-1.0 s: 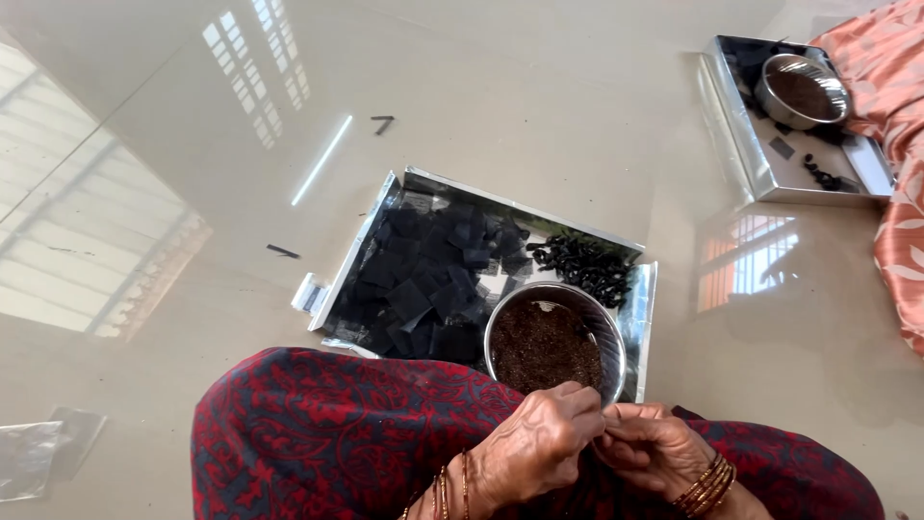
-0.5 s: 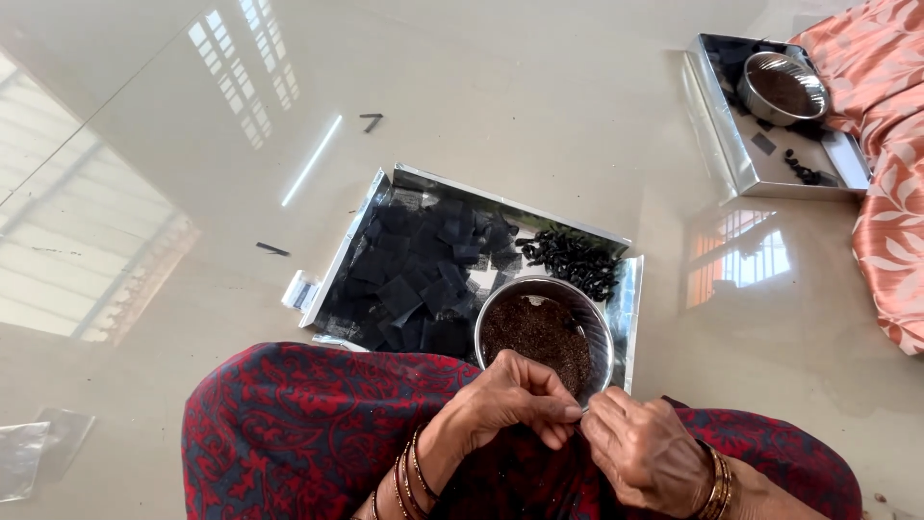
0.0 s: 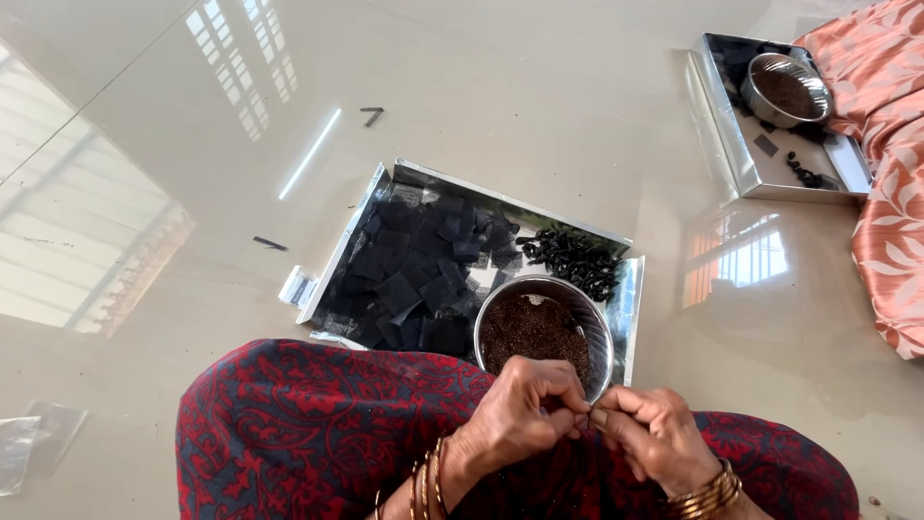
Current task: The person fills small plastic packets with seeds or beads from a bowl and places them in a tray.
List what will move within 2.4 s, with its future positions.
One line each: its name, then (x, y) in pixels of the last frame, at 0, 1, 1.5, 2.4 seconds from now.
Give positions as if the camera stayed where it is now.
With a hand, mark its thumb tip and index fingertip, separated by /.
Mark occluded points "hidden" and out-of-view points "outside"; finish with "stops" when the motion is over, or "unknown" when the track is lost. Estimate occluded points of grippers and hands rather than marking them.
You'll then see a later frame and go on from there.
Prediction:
left hand: (576, 417)/(582, 415) (576, 399)/(580, 394) (530, 370)/(526, 355) (548, 456)/(547, 439)
right hand: (598, 417)/(600, 425) (594, 399)/(596, 418) (617, 281)/(610, 277) (590, 306)/(591, 310)

